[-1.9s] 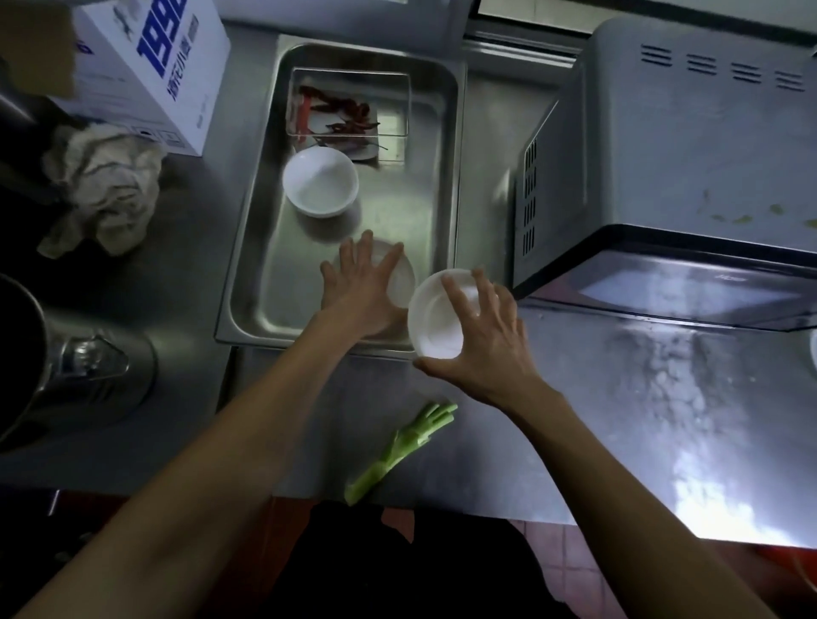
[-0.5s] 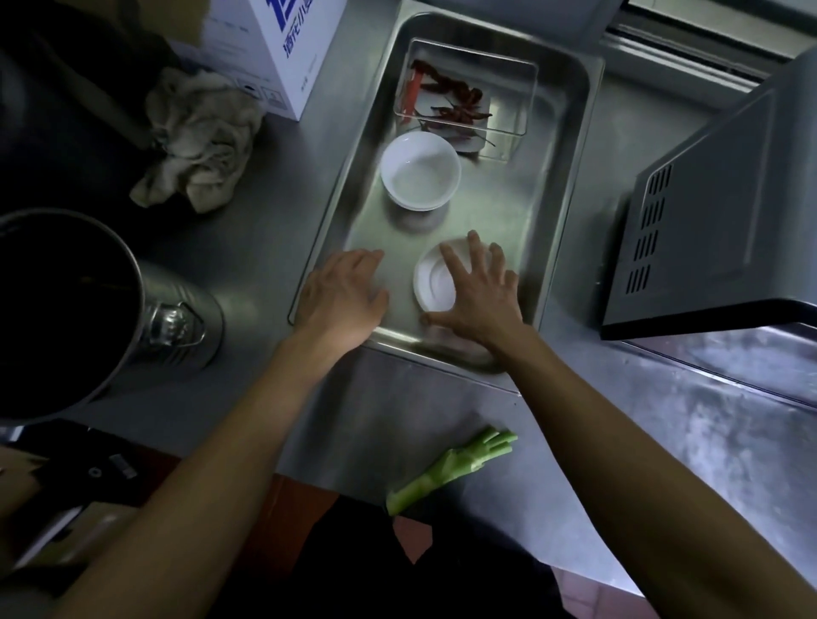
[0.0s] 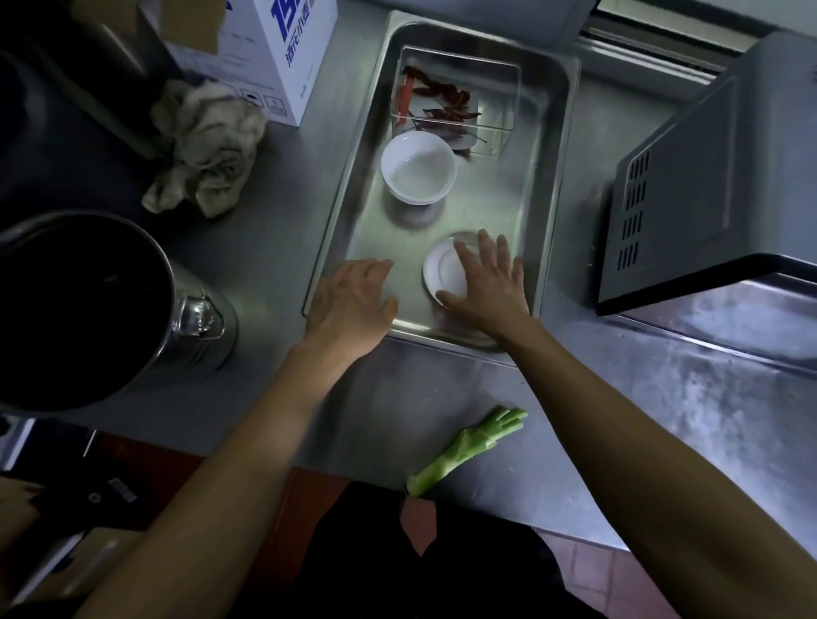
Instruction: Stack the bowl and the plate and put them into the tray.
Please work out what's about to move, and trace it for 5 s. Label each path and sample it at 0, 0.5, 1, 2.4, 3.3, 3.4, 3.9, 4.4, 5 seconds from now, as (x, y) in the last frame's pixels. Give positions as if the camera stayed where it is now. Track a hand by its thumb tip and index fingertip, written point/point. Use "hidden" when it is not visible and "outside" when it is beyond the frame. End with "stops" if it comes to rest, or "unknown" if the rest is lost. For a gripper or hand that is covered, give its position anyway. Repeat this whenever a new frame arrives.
left hand: (392, 291)/(385, 253) (490, 334)/(488, 294) (733, 497)/(747, 450) outside outside outside outside outside outside
right hand: (441, 292)/(461, 239) (542, 362)/(566, 319) (793, 549)/outside outside outside outside outside outside outside

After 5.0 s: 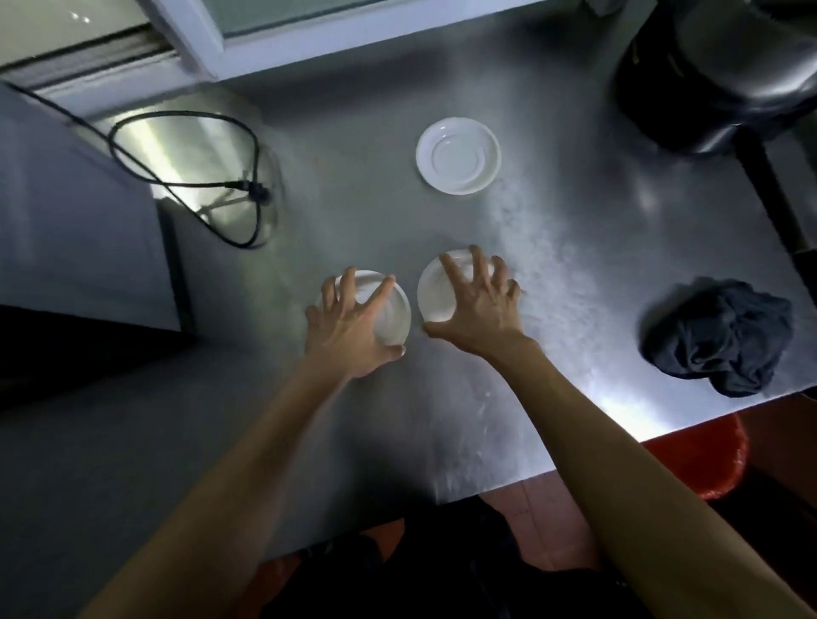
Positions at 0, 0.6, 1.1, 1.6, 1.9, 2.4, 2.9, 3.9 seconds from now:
small white plate: (368, 313) (168, 481) outside outside outside outside outside outside
small white plate: (460, 290) (260, 433) outside outside outside outside outside outside
left hand: (405, 352)/(387, 275) (220, 512)/(160, 439) outside outside outside outside outside outside
right hand: (423, 328)/(446, 256) (242, 491)/(223, 398) outside outside outside outside outside outside

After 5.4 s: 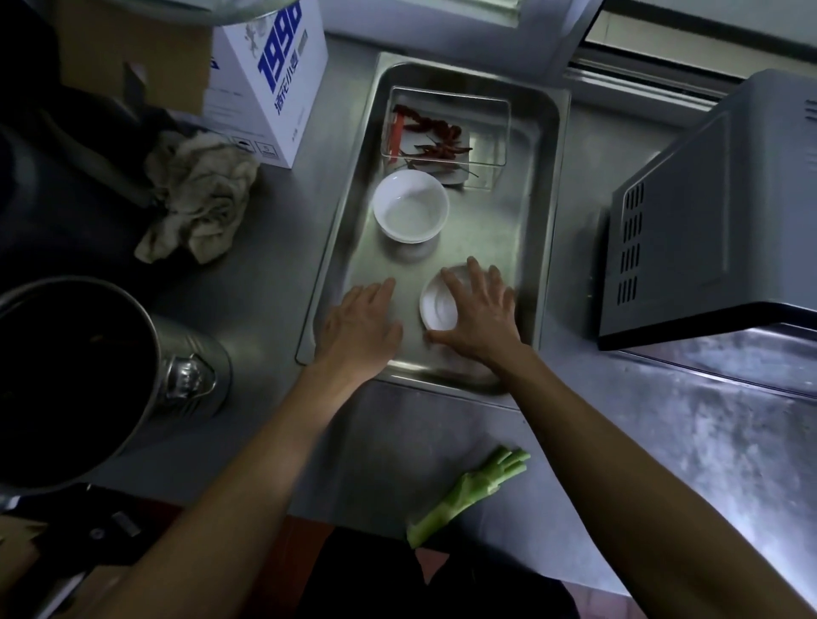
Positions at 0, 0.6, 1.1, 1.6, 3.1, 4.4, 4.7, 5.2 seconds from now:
left hand: (398, 317)/(386, 274) (430, 342)/(426, 306) (615, 500)/(609, 451) outside outside outside outside outside
right hand: (427, 335)/(448, 269) (462, 349)/(481, 299) (675, 531)/(715, 475) outside outside outside outside outside

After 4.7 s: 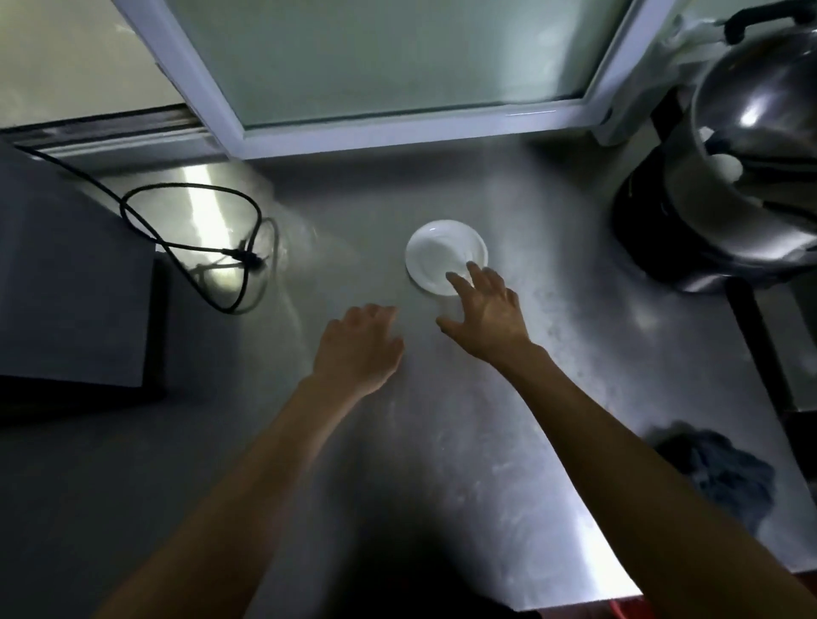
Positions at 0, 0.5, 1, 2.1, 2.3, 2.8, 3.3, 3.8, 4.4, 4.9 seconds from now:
small white plate: (446, 257) (441, 255) (430, 291) outside outside outside outside outside outside outside
left hand: (399, 332)/(392, 306) (397, 313)/(384, 290) (367, 356)/(351, 330) outside outside outside outside outside outside outside
right hand: (440, 320)/(453, 272) (411, 286)/(423, 223) (399, 324)/(407, 258) outside outside outside outside outside outside outside

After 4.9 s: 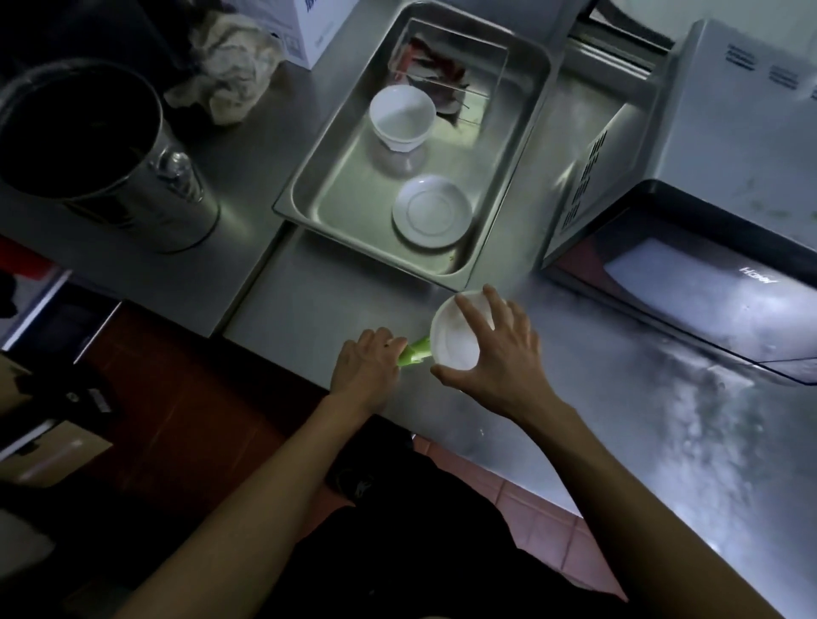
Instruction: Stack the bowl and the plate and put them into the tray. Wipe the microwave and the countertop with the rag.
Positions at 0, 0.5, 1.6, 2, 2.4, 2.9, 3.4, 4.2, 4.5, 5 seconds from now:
small white plate: (472, 333) (478, 255) (429, 206) stops
green vegetable stalk: (403, 355) (358, 311) (370, 162) (377, 167) (422, 189) (441, 203) (445, 195) (432, 208) stops
left hand: (396, 362)/(402, 342) (358, 319)/(360, 300) (354, 158)/(367, 146) (362, 158)/(375, 147) (413, 185)/(424, 173) (427, 203)/(437, 194) (443, 213)/(448, 192) (454, 300)/(465, 268) (515, 398)/(536, 359) (773, 617)/(803, 572)
right hand: (434, 371)/(462, 296) (440, 286)/(474, 217) (390, 215)/(427, 170) (395, 201)/(433, 167) (442, 217)/(468, 179) (460, 231)/(483, 195) (484, 237)/(508, 200) (525, 335)/(558, 294) (581, 472)/(625, 435) outside

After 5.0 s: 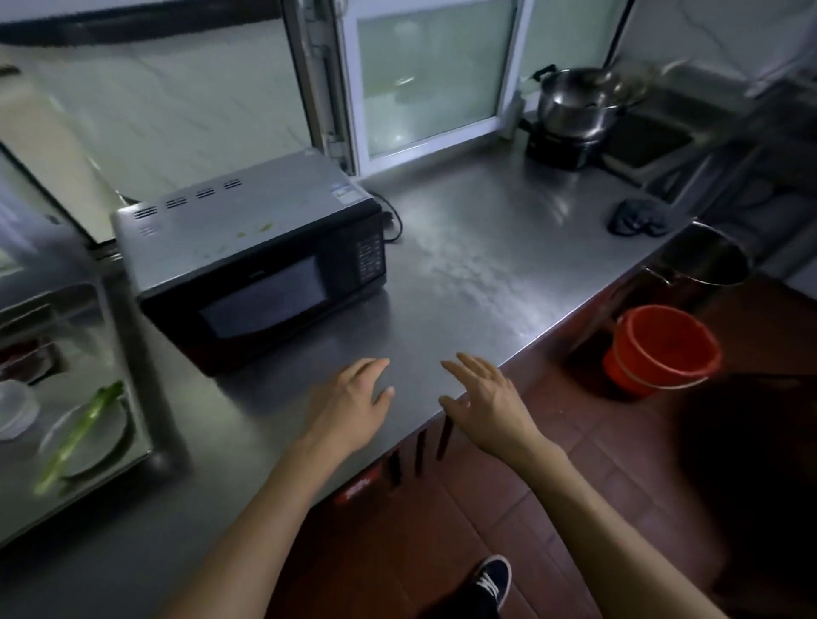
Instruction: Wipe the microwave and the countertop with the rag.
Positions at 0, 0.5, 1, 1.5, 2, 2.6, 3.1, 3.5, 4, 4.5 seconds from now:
dark gray rag: (637, 218) (637, 218) (637, 218) (637, 218) (637, 218) (637, 218) (637, 218) (637, 218) (636, 219) (618, 225)
left hand: (389, 384)/(383, 353) (525, 347)/(516, 323) (538, 314)/(531, 297) (548, 260)/(545, 249) (639, 237)/(634, 229) (645, 220)/(637, 213) (637, 204)/(629, 195) (647, 212)/(631, 201) (636, 223)/(628, 211) (623, 225)/(614, 217)
right hand: (442, 395)/(444, 356) (582, 370)/(581, 338) (583, 336)/(584, 311) (589, 275)/(592, 256) (681, 257)/(679, 240) (685, 231)/(683, 214) (673, 204)/(671, 189) (667, 217)/(656, 198) (655, 222)/(637, 208) (647, 222)/(623, 214)

